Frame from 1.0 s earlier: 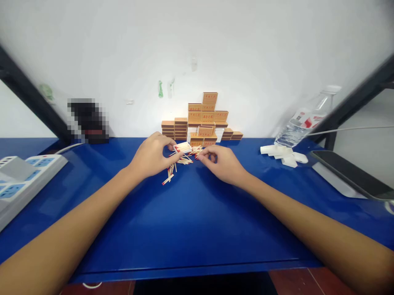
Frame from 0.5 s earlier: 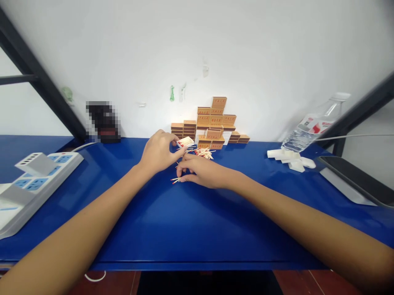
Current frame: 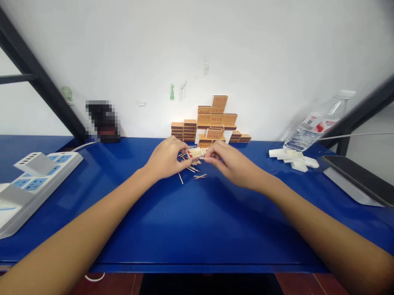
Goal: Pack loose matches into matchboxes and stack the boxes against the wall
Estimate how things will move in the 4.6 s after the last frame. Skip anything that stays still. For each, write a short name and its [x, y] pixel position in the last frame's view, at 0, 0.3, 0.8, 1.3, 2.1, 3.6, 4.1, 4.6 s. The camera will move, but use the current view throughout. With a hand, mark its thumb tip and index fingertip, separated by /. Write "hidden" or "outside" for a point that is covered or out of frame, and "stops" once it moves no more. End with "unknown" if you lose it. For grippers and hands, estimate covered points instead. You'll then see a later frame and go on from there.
white matchbox tray full of matches: [195, 152] [209, 163] [206, 161] [196, 150] [196, 148] [202, 150] [196, 142] [206, 157]
red-tipped match: hidden [202, 186] [202, 186] [198, 187] [199, 176] hidden hidden hidden
left hand: [194, 158]/[189, 154] [207, 171]/[203, 162] [205, 167]/[204, 159] [196, 156]/[192, 152] [196, 155]/[191, 151] [202, 157]/[198, 152] [193, 146]/[190, 143] [203, 162]/[202, 154]
right hand: [207, 158]/[208, 161] [213, 157]/[212, 159] [212, 157]/[210, 160] [198, 184]/[201, 187] [203, 177]/[204, 176] [211, 154]/[211, 157] [191, 170]/[193, 172] [212, 150]/[213, 152]

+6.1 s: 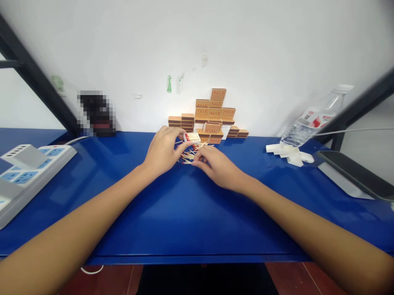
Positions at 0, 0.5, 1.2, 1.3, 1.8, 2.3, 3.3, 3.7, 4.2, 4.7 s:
white matchbox tray full of matches: [192, 138] [202, 147] [192, 138] [191, 138] [198, 150] [204, 149] [197, 141] [197, 147] [201, 150] [201, 150]
left hand: [191, 143]/[188, 137] [200, 153]/[198, 146] [190, 140]/[187, 138] [190, 141]/[188, 139] [197, 153]/[194, 148] [202, 154]/[199, 147] [195, 146]/[191, 141] [195, 150]/[191, 146] [199, 154]/[196, 149] [199, 154]/[197, 149]
right hand: [194, 163]/[197, 165] [208, 146]/[209, 149] [191, 166]/[194, 166] [192, 166]/[195, 168] [205, 150]/[194, 148] [206, 143]/[206, 146] [209, 153]/[212, 156] [215, 145]/[216, 149] [209, 146]/[208, 149] [208, 147]/[207, 150]

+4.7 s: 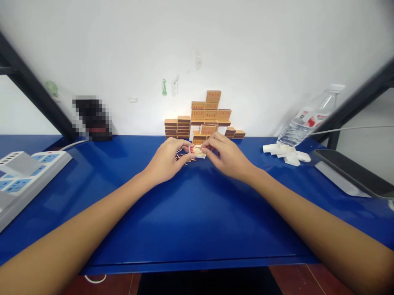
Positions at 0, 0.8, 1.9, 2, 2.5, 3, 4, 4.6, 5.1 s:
white matchbox tray full of matches: [197, 152] [198, 150] [186, 138] [187, 138] [197, 150] [197, 151] [196, 150] [198, 152] [199, 153]
left hand: [195, 156]/[193, 150] [195, 155]/[193, 150] [183, 141]/[181, 136] [183, 141]/[181, 137] [193, 154]/[192, 149] [196, 156]/[194, 150] [196, 155]/[193, 150] [196, 155]/[195, 150] [198, 157]/[196, 152]
right hand: [205, 148]/[203, 152] [207, 146]/[206, 148] [187, 162]/[190, 164] [190, 162]/[192, 165] [206, 144]/[207, 147] [205, 149]/[206, 151] [203, 152]/[205, 154] [205, 151]/[201, 153] [205, 151]/[199, 151]

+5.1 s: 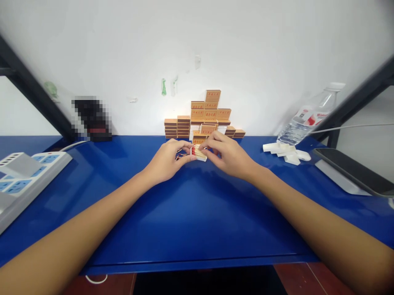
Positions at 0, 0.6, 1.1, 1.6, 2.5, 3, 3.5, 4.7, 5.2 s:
white matchbox tray full of matches: [198, 153] [198, 152] [198, 149] [196, 145] [192, 140] [190, 142] hidden hidden hidden
orange-brown matchbox sleeve: [231, 128] [231, 128] [231, 128] [231, 128] [208, 137] [204, 141] [194, 145] [167, 117] [170, 116]
left hand: [197, 157]/[196, 152] [197, 156]/[195, 151] [195, 152]/[193, 148] [193, 150]/[190, 143] [189, 145]/[187, 138] [190, 145]/[188, 138] [197, 154]/[191, 140] [164, 120]/[163, 119] [176, 133]/[174, 136]
right hand: [204, 151]/[199, 151] [205, 150]/[199, 150] [237, 126]/[237, 130] [239, 125]/[241, 130] [212, 136]/[219, 141] [208, 141]/[215, 145] [199, 143]/[189, 138] [203, 143]/[205, 154] [216, 139]/[214, 142]

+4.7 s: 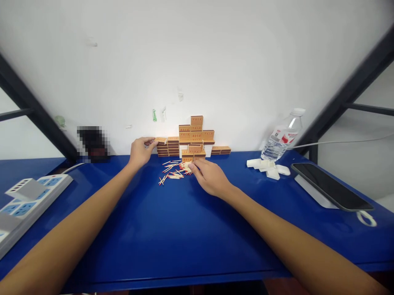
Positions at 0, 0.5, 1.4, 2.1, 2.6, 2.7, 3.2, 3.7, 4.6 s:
white matchbox tray: [253, 163] [253, 163] [252, 163] [181, 195] [181, 193] stops
left hand: [158, 142]/[157, 141] [166, 156]/[165, 157] [170, 172]/[168, 172] [187, 206]/[181, 192] [187, 201]/[181, 187] [185, 200]/[179, 188] [180, 200]/[178, 194] [181, 198]/[174, 194] [182, 197]/[178, 193]
right hand: [189, 165]/[193, 174] [203, 159]/[202, 161] [250, 167]/[251, 159] [185, 180]/[186, 177] [192, 170]/[193, 172] [192, 170]/[194, 172] [195, 169]/[197, 172] [186, 189]/[186, 191] [197, 179]/[201, 180]

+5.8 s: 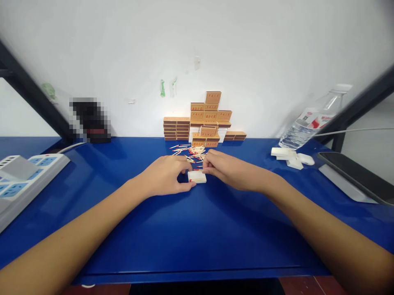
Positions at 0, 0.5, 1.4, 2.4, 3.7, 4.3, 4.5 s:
left hand: [194, 183]/[188, 178] [194, 183]/[190, 177] [194, 178]/[192, 170] [194, 181]/[189, 177] stops
right hand: [203, 169]/[208, 174] [205, 163]/[207, 165] [201, 173]/[200, 174] [208, 160]/[212, 163] [199, 165]/[206, 165] [202, 175]/[206, 176] [205, 161]/[208, 162]

